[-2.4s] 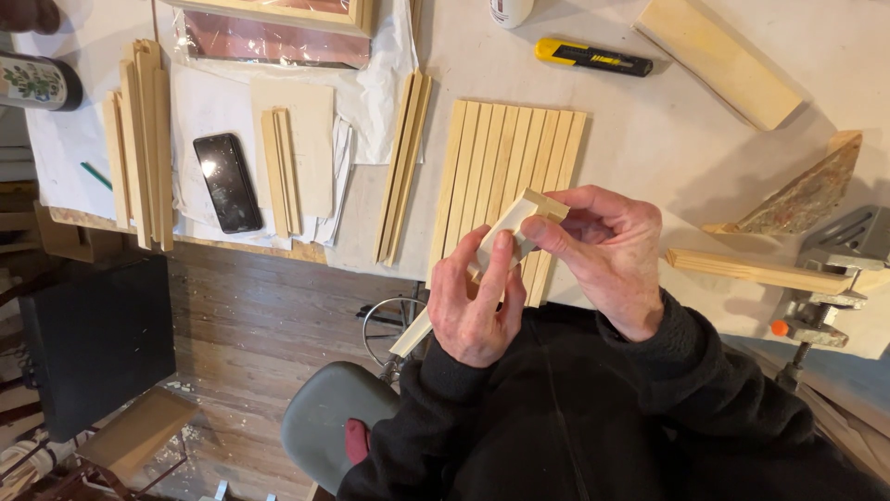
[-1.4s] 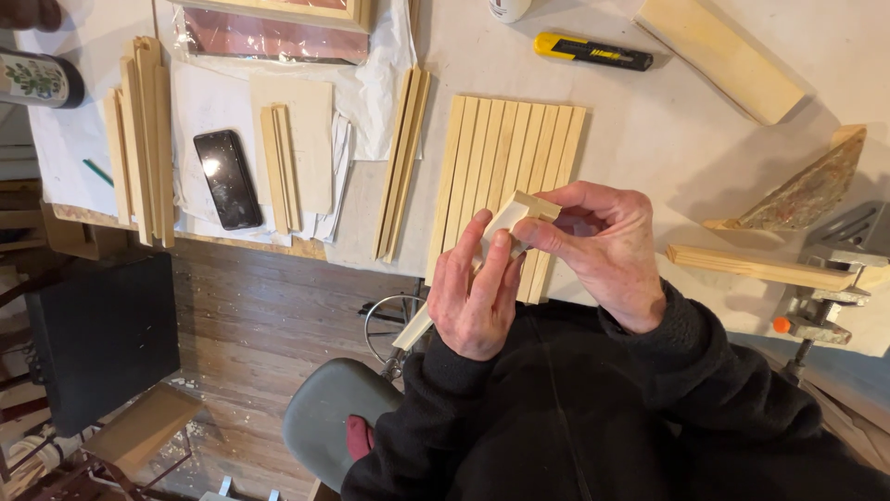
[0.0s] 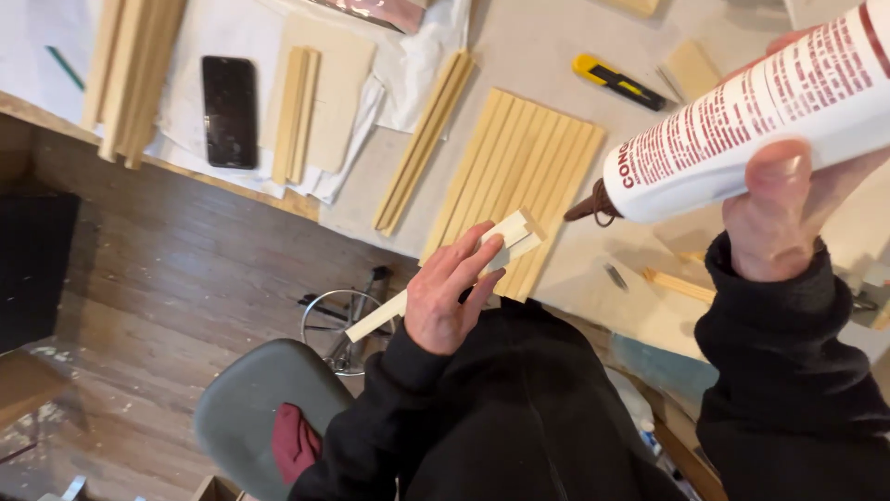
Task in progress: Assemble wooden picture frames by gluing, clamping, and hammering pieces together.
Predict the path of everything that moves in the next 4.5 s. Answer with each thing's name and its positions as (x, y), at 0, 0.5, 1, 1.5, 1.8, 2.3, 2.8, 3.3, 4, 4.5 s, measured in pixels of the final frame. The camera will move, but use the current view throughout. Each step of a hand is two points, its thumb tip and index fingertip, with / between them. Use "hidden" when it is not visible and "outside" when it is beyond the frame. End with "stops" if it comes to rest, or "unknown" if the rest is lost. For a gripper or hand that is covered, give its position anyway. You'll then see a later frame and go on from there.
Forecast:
long mitered wooden frame strip: (435, 281) (445, 279) (443, 281) (441, 282) (444, 281) (443, 282) (443, 283) (436, 282) (435, 272) (499, 273)
short mitered wooden frame strip: (494, 264) (511, 273) (510, 276) (511, 277) (513, 277) (510, 279) (514, 280) (506, 275) (500, 261) (562, 293)
white glue bottle with brown nozzle: (751, 122) (723, 140) (721, 146) (721, 149) (718, 146) (708, 148) (710, 135) (682, 3) outside hidden
left hand: (495, 276)/(493, 236) (505, 291)/(510, 245) (503, 295)/(509, 246) (504, 296)/(511, 248) (504, 295)/(511, 246) (504, 296)/(510, 250) (506, 297)/(513, 252) (500, 294)/(505, 247) (497, 281)/(499, 233) (545, 314)/(571, 267)
right hand: (769, 167)/(827, 59) (785, 159)/(767, 109) (776, 168)/(789, 100) (772, 164)/(806, 101) (762, 158)/(782, 98) (744, 156)/(784, 82) (749, 148)/(787, 81) outside (578, 22)/(570, 15) (659, 291)/(627, 264)

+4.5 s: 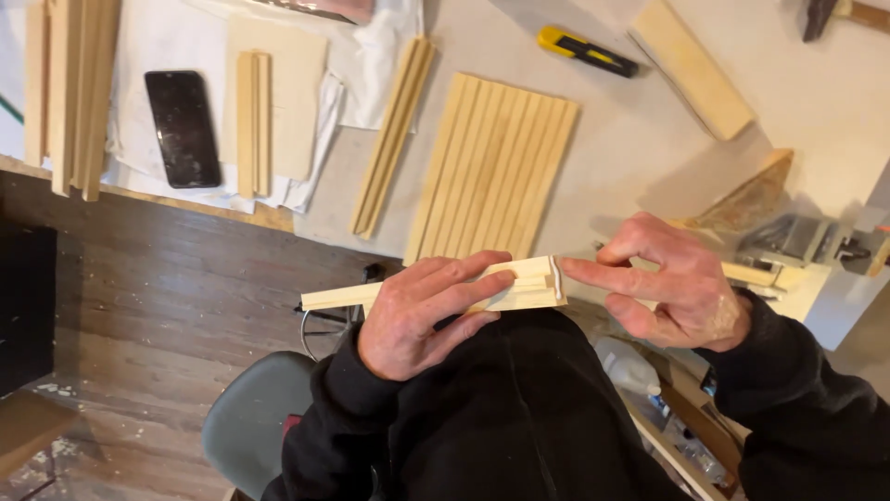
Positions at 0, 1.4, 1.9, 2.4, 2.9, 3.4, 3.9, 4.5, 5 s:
long mitered wooden frame strip: (428, 284) (451, 289) (449, 290) (445, 289) (449, 291) (452, 293) (454, 290) (460, 290) (464, 292)
short mitered wooden frame strip: (501, 299) (520, 310) (518, 306) (518, 296) (519, 299) (522, 301) (522, 298) (528, 300) (527, 304)
left hand: (487, 321)/(506, 272) (510, 330)/(531, 281) (510, 326)/(530, 277) (508, 313)/(529, 267) (509, 317)/(528, 269) (514, 320)/(533, 271) stops
right hand: (611, 282)/(571, 258) (638, 283)/(607, 253) (637, 312)/(605, 277) (621, 343)/(580, 281) (659, 329)/(614, 258) (653, 338)/(604, 264) (662, 347)/(604, 272) (688, 357)/(621, 295) (699, 352)/(615, 277)

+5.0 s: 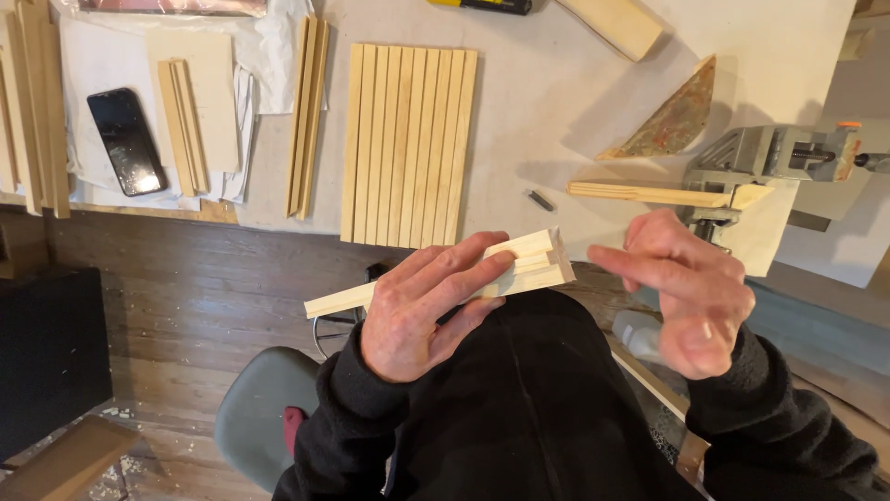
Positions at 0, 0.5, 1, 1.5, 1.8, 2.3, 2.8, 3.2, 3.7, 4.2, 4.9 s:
long mitered wooden frame strip: (431, 276) (435, 273) (398, 283) (398, 279) (533, 266) (692, 298) (749, 157) (726, 148) (720, 130) (725, 117) (733, 102)
short mitered wooden frame strip: (508, 285) (467, 279) (438, 289) (455, 279) (556, 279) (670, 341) (589, 224) (570, 232) (581, 222) stops
paint-stained triangular block: (676, 120) (676, 120) (676, 120) (676, 120) (676, 120) (676, 120) (676, 120) (676, 120) (678, 148) (796, 161) (794, 167)
left hand: (493, 305)/(501, 251) (487, 295)/(494, 253) (447, 308)/(457, 268) (464, 305)/(480, 268) (598, 301)/(639, 275) (747, 368)/(793, 355) (669, 245)/(705, 218) (650, 242)/(650, 225) (605, 166)/(611, 138) (694, 178)/(703, 142) (693, 186)/(698, 152)
right hand: (679, 323)/(595, 249) (565, 304)/(544, 299) (536, 289)/(541, 258) (558, 313)/(563, 321) (720, 301)/(716, 321) (755, 282)/(701, 270) (772, 141)/(769, 115) (745, 129)/(754, 111) (741, 122)/(766, 88) (744, 118)/(755, 90) (754, 113)/(766, 80)

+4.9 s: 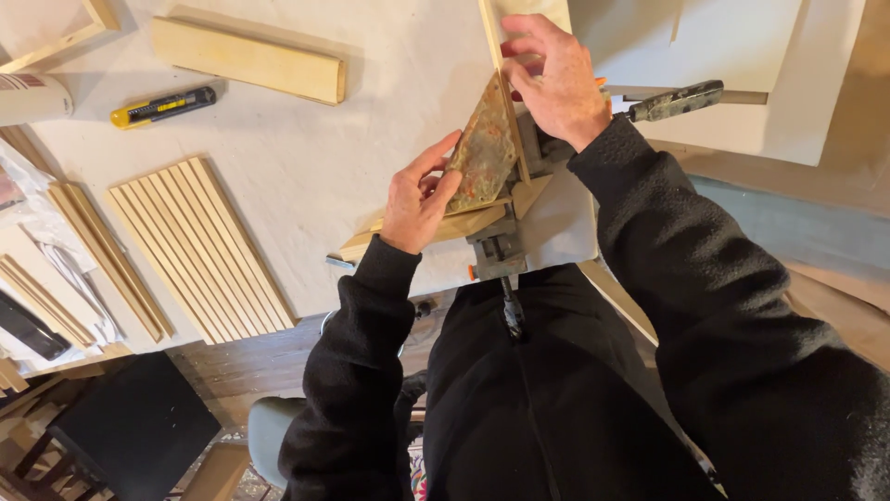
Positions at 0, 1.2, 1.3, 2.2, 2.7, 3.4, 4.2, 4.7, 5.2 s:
long mitered wooden frame strip: (496, 53) (480, 132) (473, 133) (474, 141) (481, 137) (494, 129) (494, 129) (494, 129) (505, 79)
short mitered wooden frame strip: (445, 213) (450, 215) (451, 212) (443, 213) (438, 204) (441, 192) (446, 186) (449, 182) (435, 212)
paint-stained triangular block: (484, 150) (488, 189) (486, 188) (471, 177) (467, 159) (484, 146) (494, 140) (495, 135) (488, 148)
black clamp screw handle: (513, 317) (513, 317) (513, 317) (513, 317) (513, 317) (499, 323) (499, 319) (489, 321) (489, 321)
left hand: (455, 174)/(455, 133) (409, 245)/(427, 212) (410, 245)/(429, 213) (424, 254)/(446, 235) (462, 236)/(478, 213) (471, 223)/(484, 212) (481, 224)/(487, 213) (490, 224)/(494, 204) (511, 238)/(523, 187)
right hand: (510, 63)/(506, 21) (517, 204)/(469, 174) (513, 200)/(467, 177) (490, 198)/(468, 164) (489, 184)/(471, 154) (513, 321)/(494, 311) (508, 320)/(491, 312) (536, 307)/(532, 292) (514, 27)/(526, 41)

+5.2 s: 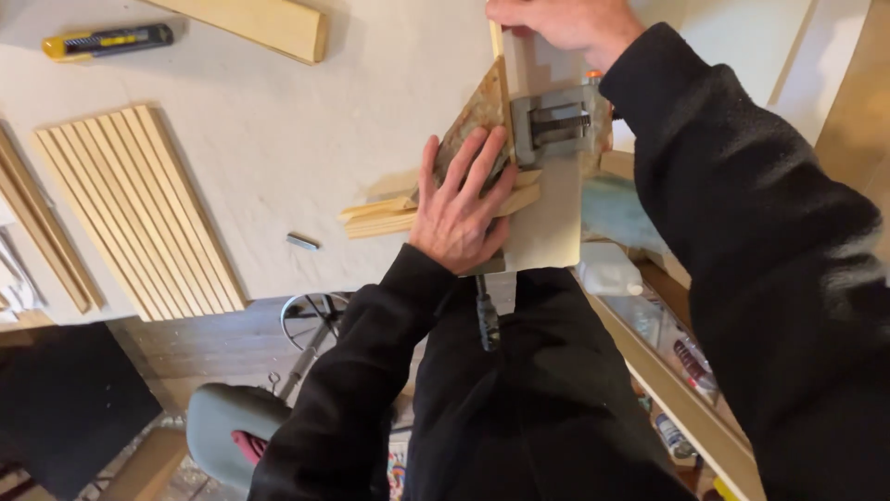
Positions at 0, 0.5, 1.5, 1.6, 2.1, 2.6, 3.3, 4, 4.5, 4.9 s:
long mitered wooden frame strip: (498, 49) (512, 22) outside stops
short mitered wooden frame strip: (417, 203) (420, 195) (416, 181) (418, 181) (410, 182) (406, 186) (383, 182) (408, 168) (426, 157) (421, 162)
paint-stained triangular block: (476, 128) (470, 127) (468, 125) (472, 127) (462, 123) (458, 121) (453, 99) (481, 72) (456, 106) (456, 106)
black clamp screw handle: (488, 323) (488, 323) (488, 323) (488, 323) (488, 323) (488, 323) (488, 323) (471, 287) (476, 300) (476, 300)
black clamp screw handle: hidden hidden (669, 96) (674, 96) (661, 97) (646, 92) (632, 59) hidden hidden hidden
left hand: (500, 221)/(512, 168) (496, 220)/(507, 174) (491, 214)/(505, 167) (491, 214)/(505, 168) (488, 211)/(499, 165) (482, 208)/(494, 163) (467, 202)/(478, 154) (482, 169)/(501, 120) (365, 143)/(384, 115) (351, 168)/(369, 152)
right hand: (498, 8)/(509, 25) (490, 23)/(504, 12) (662, 124)/(658, 107) (663, 143)/(667, 105) (662, 107)/(664, 122) (644, 100)/(652, 114) (618, 122)/(644, 77) (454, 279)/(492, 275) (427, 198)/(500, 162) (430, 199)/(491, 168)

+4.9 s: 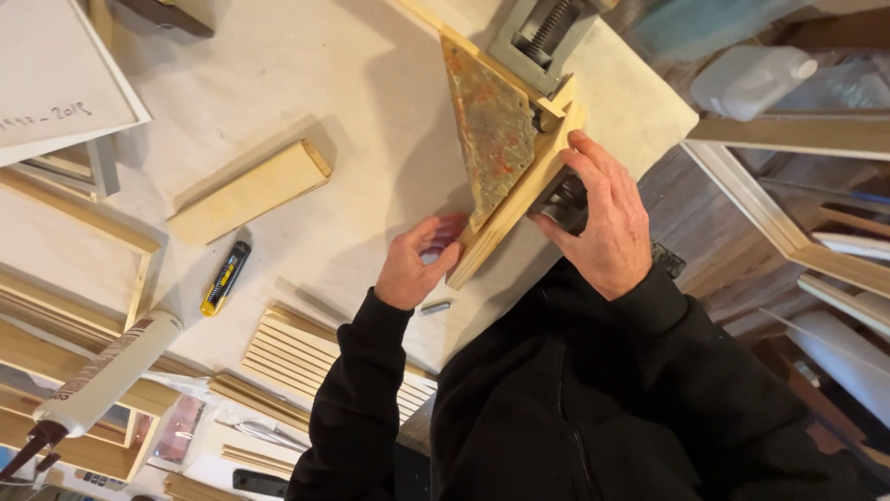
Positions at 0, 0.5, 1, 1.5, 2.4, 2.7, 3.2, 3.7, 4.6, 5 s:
short mitered wooden frame strip: (503, 195) (506, 200) (510, 200) (511, 199) (507, 198) (510, 199) (524, 208) stops
paint-stained triangular block: (489, 125) (489, 125) (489, 125) (489, 125) (489, 125) (489, 125) (492, 107) (486, 114) (482, 112) (480, 109)
black clamp screw handle: (665, 260) (665, 260) (665, 260) (665, 260) (665, 260) (665, 260) (665, 260) (665, 260) (665, 260) (645, 253)
left hand: (458, 245)/(459, 218) (462, 238)/(464, 212) (462, 236)/(465, 209) (460, 235)/(462, 209) (457, 235)/(457, 210) (460, 236)/(462, 209) (543, 191)/(579, 137) (542, 196)/(575, 134) stops
right hand: (539, 220)/(568, 152) (546, 216)/(565, 165) (547, 221)/(568, 167) (548, 224)/(584, 160) (575, 126)/(600, 112) (576, 127)/(599, 112) (577, 124)/(595, 116) (602, 108)/(591, 112) (695, 192)/(678, 216) (644, 272)/(653, 246)

